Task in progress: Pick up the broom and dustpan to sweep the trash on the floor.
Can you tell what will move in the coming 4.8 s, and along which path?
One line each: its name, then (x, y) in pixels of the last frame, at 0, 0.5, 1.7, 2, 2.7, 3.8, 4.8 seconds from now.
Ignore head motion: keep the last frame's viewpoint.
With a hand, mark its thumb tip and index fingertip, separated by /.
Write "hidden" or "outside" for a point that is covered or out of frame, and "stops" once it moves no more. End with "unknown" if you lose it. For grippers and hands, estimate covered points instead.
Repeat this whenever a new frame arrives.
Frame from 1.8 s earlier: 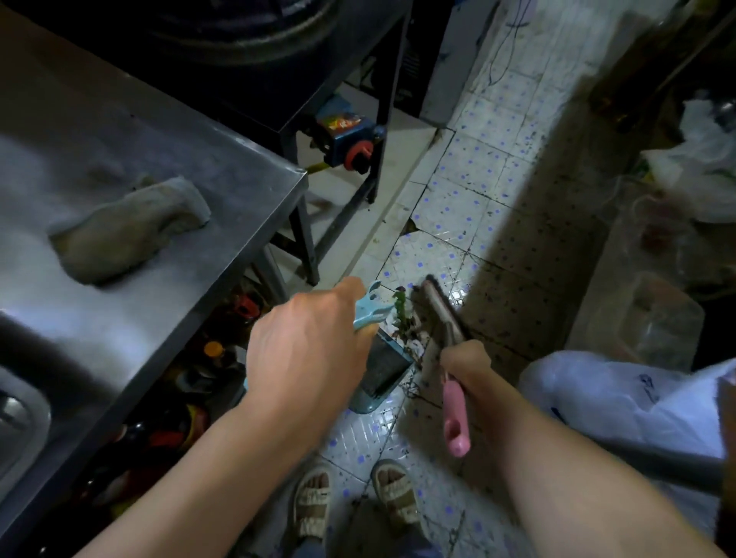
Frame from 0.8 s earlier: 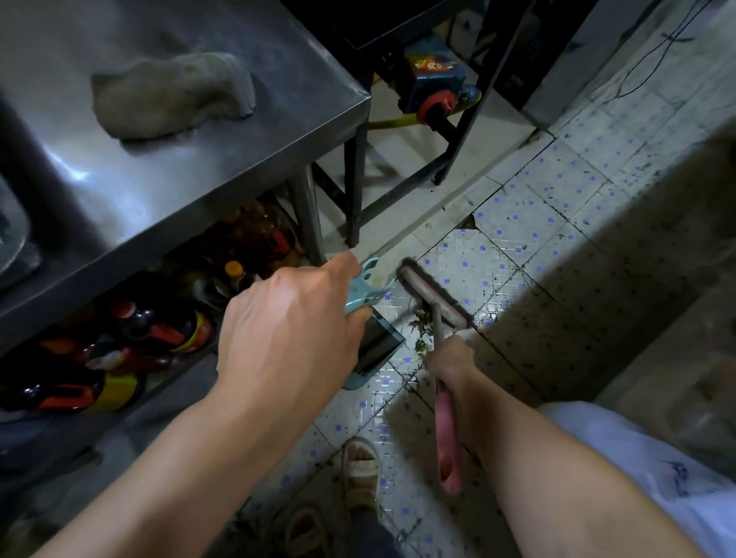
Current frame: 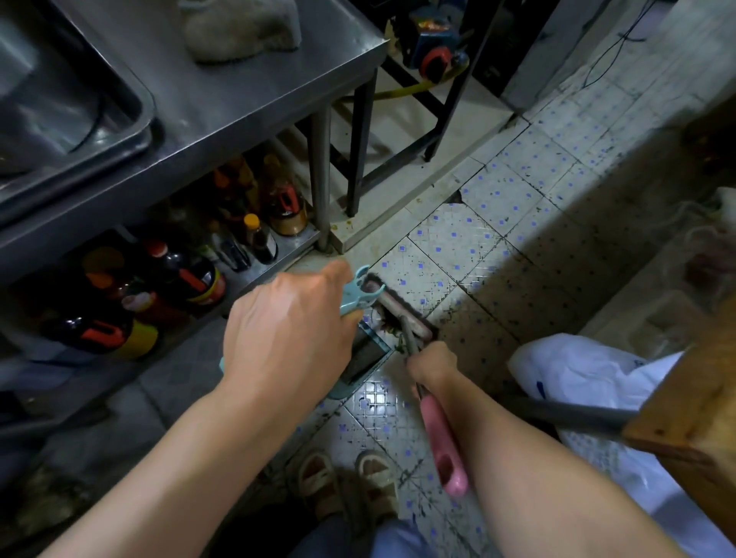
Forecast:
broom with pink handle: (411, 341) (469, 342) (435, 429) (443, 437) (396, 439) (397, 411) (442, 481)
teal long-handled dustpan: (361, 347) (411, 366) outside outside outside outside outside
pile of vegetable and paper scraps: (386, 320) (430, 343) (395, 503) (399, 508) (363, 525) (371, 485) outside
left hand: (368, 292)/(351, 253) (411, 319)/(395, 280) (372, 499)/(349, 467) (373, 512)/(351, 472) outside/(291, 522) (344, 531)/(311, 496) outside
right hand: (410, 360)/(421, 357) (458, 366)/(467, 364) (431, 461)/(439, 452) (435, 466)/(443, 462) (388, 468)/(393, 466) (403, 429)/(415, 417) (443, 514)/(453, 501)

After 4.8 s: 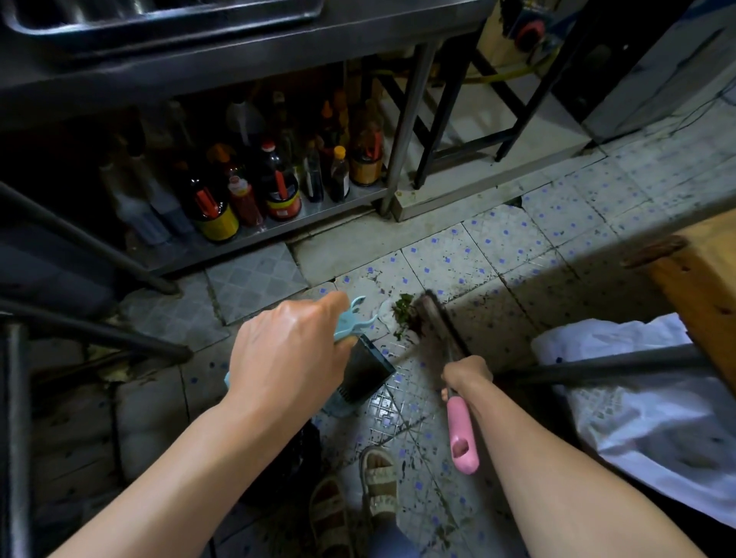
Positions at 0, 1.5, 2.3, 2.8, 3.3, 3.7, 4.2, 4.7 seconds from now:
broom with pink handle: (451, 351) (422, 318) (406, 352) (412, 313) (409, 329) (426, 346) (389, 363) (372, 389)
teal long-handled dustpan: (359, 364) (392, 312) (367, 355) (349, 345) (347, 350) (340, 374) (317, 378) (290, 418)
pile of vegetable and paper scraps: (405, 314) (406, 284) (384, 337) (379, 281) (375, 291) (361, 348) (311, 356) (242, 457)
left hand: (360, 319)/(343, 296) (388, 276)/(373, 256) (362, 309)/(350, 283) (340, 309)/(325, 287) (338, 297)/(324, 273) (336, 321)/(322, 292) (308, 313)/(300, 299) (281, 352)/(271, 328)
right hand: (446, 372)/(456, 374) (418, 342)/(424, 339) (406, 376)/(409, 370) (411, 335)/(417, 327) (414, 345)/(421, 340) (426, 365)/(430, 365) (387, 387)/(396, 381) (370, 409)/(382, 400)

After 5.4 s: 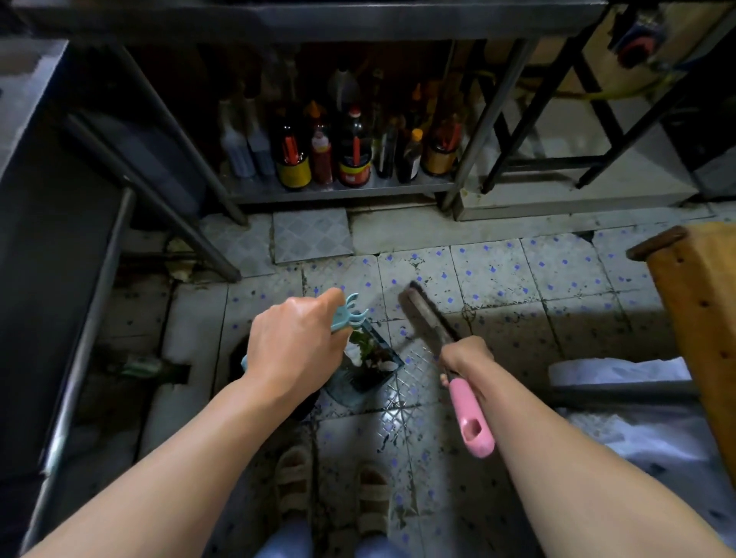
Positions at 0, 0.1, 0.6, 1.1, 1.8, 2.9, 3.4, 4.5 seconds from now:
broom with pink handle: (443, 341) (453, 342) (412, 385) (405, 411) (419, 339) (415, 422) (420, 402) (424, 487)
teal long-handled dustpan: (355, 370) (364, 381) (357, 397) (318, 442) (346, 405) (335, 484) (343, 481) outside
pile of vegetable and paper scraps: (367, 351) (375, 362) (366, 376) (335, 415) (356, 388) (347, 462) (354, 461) outside
left hand: (349, 312)/(335, 296) (360, 321)/(344, 303) (349, 335)/(337, 322) (318, 372)/(303, 357) (331, 351)/(315, 337) (324, 408)/(307, 397) (326, 407)/(307, 403) (284, 498)/(270, 482)
right hand: (441, 355)/(451, 356) (451, 359)/(459, 360) (410, 405)/(429, 398) (406, 431)/(419, 425) (421, 349)/(434, 345) (419, 443)/(432, 430) (421, 420)/(432, 413) (423, 515)/(443, 497)

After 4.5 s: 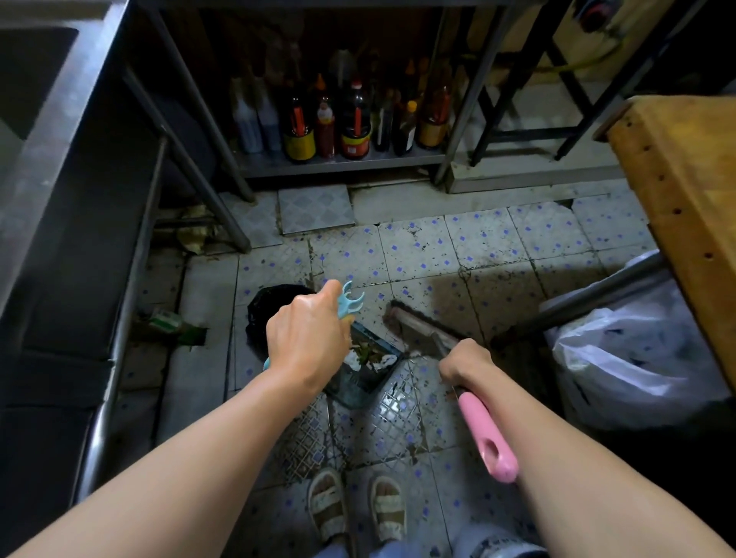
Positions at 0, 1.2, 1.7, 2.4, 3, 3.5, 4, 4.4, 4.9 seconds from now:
broom with pink handle: (443, 350) (446, 374) (461, 380) (498, 421) outside (329, 557) (319, 437) (326, 390) (314, 387)
teal long-handled dustpan: (357, 370) (380, 385) (400, 410) (437, 540) outside hidden outside outside (72, 539)
pile of vegetable and paper scraps: (368, 357) (386, 363) (409, 388) (449, 504) outside outside outside outside (76, 485)
left hand: (344, 304)/(333, 295) (365, 327)/(345, 318) (385, 345)/(360, 333) (406, 416)/(368, 393) outside unknown
right hand: (444, 366)/(459, 359) (451, 391)/(458, 387) (470, 397)/(477, 389) (526, 459)/(519, 437) outside outside (331, 446)/(345, 446) (329, 395)/(343, 396) (333, 397)/(337, 400)

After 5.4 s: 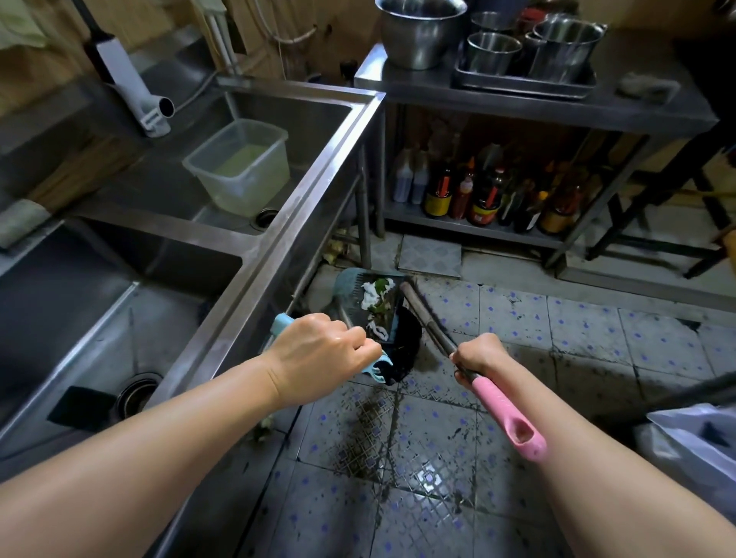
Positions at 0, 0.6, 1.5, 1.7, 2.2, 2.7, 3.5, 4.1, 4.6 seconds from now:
broom with pink handle: (447, 345) (452, 364) (443, 381) (436, 376) (423, 370) (426, 377) stops
teal long-handled dustpan: (355, 313) (354, 338) (357, 368) (351, 366) (341, 363) (329, 371) (338, 365) (346, 358) (347, 354)
pile of vegetable and paper scraps: (378, 304) (387, 324) (385, 343) (379, 347) (373, 348) (361, 356) (366, 367) (368, 364) (374, 371)
left hand: (333, 346)/(342, 358) (338, 369)/(360, 370) (327, 440)/(344, 443) (325, 441)/(345, 439) (328, 437)/(333, 438) (307, 458)/(322, 458) (343, 415)/(343, 426) (342, 441)/(351, 438) (326, 454)/(344, 453)
right hand: (453, 362)/(457, 360) (456, 379)/(459, 377) (450, 399)/(450, 396) (441, 397)/(443, 394) (425, 398)/(426, 395) (429, 401)/(434, 400) (434, 397)/(438, 394) (434, 400)/(436, 397) (428, 403)/(434, 402)

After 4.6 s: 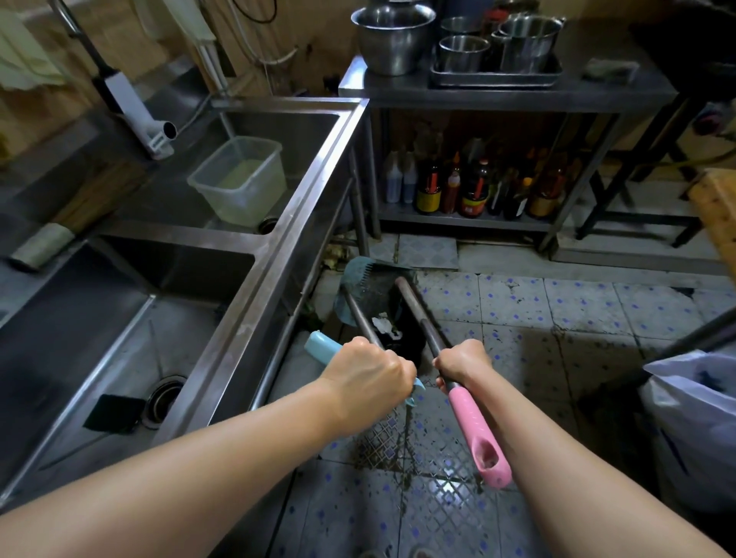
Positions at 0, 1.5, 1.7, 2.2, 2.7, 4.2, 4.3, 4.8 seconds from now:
broom with pink handle: (435, 342) (433, 339) (431, 337) (438, 331) (475, 305) (492, 149) (489, 136) (476, 117)
teal long-handled dustpan: (360, 313) (364, 305) (369, 308) (373, 280) (416, 286) (431, 138) (433, 133) (432, 129)
pile of vegetable and paper scraps: (385, 326) hidden hidden hidden hidden hidden hidden (429, 174)
left hand: (350, 400)/(366, 395) (370, 364)/(375, 362) (364, 368)/(370, 370) (378, 304)/(388, 310) (406, 247)/(408, 238) (440, 94)/(434, 83) (440, 91)/(435, 79) (428, 94)/(425, 86)
right hand: (437, 364)/(442, 365) (430, 366)/(436, 365) (430, 360)/(437, 359) (450, 348)/(450, 347) (487, 306)/(486, 302) (499, 139)/(490, 152) (497, 129)/(488, 137) (477, 110)/(468, 119)

